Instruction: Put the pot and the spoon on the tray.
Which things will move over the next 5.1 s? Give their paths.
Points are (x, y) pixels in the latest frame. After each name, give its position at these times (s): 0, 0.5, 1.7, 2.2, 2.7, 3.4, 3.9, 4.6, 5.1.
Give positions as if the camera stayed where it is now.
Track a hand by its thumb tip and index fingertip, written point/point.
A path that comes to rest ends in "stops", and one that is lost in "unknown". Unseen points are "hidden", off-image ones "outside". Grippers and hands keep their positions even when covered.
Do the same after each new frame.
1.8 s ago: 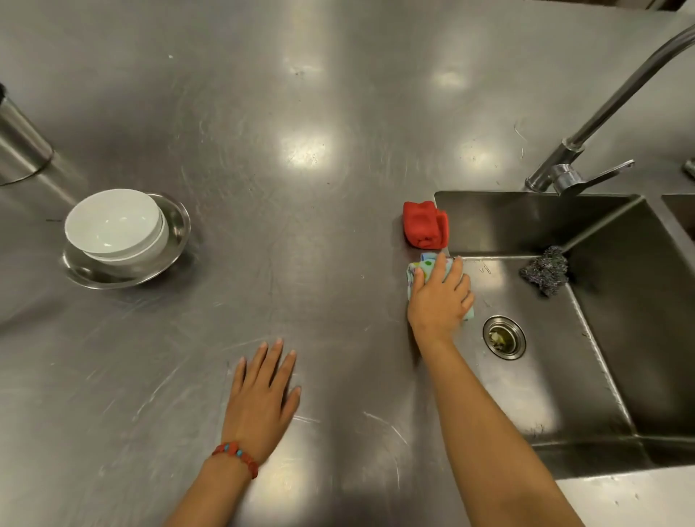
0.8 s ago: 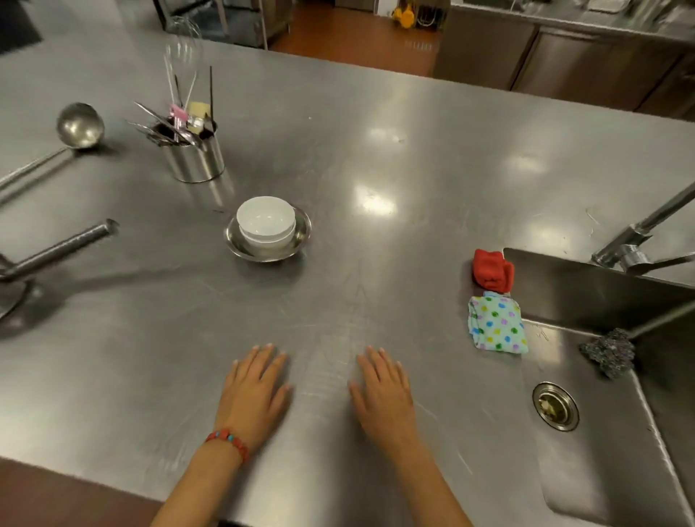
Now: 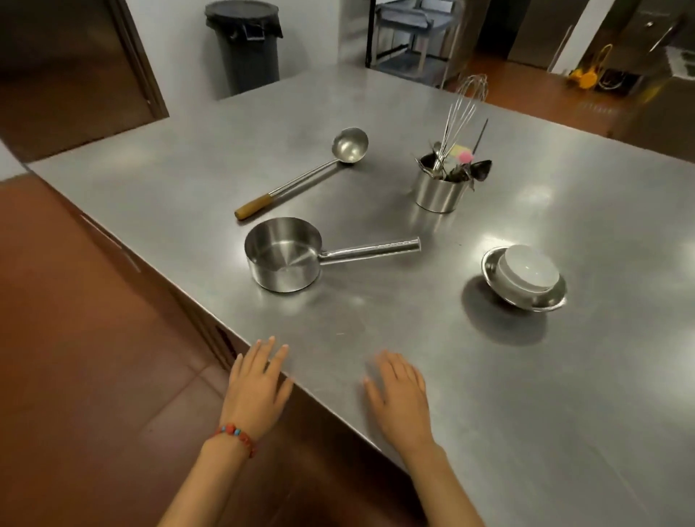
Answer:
steel saucepan with long handle: (290, 255) (290, 255) (304, 242) (317, 239) (324, 236) (340, 199) (342, 207) (323, 192) (260, 184)
steel ladle with wooden handle: (305, 177) (305, 177) (305, 177) (305, 177) (305, 177) (306, 183) (308, 185) (266, 197) (157, 197)
left hand: (286, 395)/(282, 367) (266, 302)/(260, 293) (244, 234)/(258, 229) (216, 266)/(227, 258) (217, 255)/(225, 232) (254, 198)/(253, 196) (268, 204)/(262, 204) (225, 205)/(221, 217) (121, 221)/(120, 234)
right hand: (366, 373)/(374, 345) (342, 299)/(353, 280) (330, 289)/(342, 288) (278, 290)/(275, 299) (270, 270)/(257, 281) (279, 225)/(265, 232) (277, 230)/(263, 237) (260, 233)/(247, 245) (210, 233)/(201, 246)

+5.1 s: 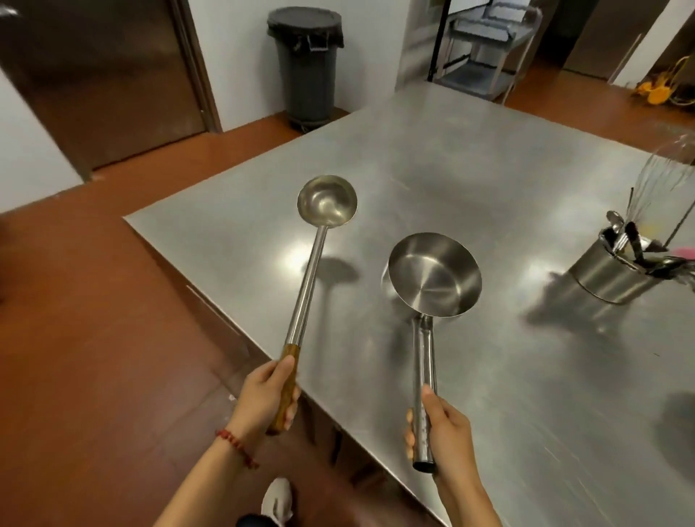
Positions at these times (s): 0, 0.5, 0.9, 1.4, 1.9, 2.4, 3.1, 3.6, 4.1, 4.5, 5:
steel saucepan with long handle: (432, 281) (183, 227) (41, 188) outside outside outside outside outside outside outside outside
steel ladle with wooden handle: (305, 293) (27, 265) outside outside outside outside outside outside outside outside outside
left hand: (294, 357)/(297, 378) (78, 334)/(84, 351) outside outside outside outside outside outside outside outside outside
right hand: (419, 385)/(413, 409) (203, 320)/(202, 340) (77, 265)/(79, 285) (37, 179)/(40, 191) outside outside outside outside outside outside outside

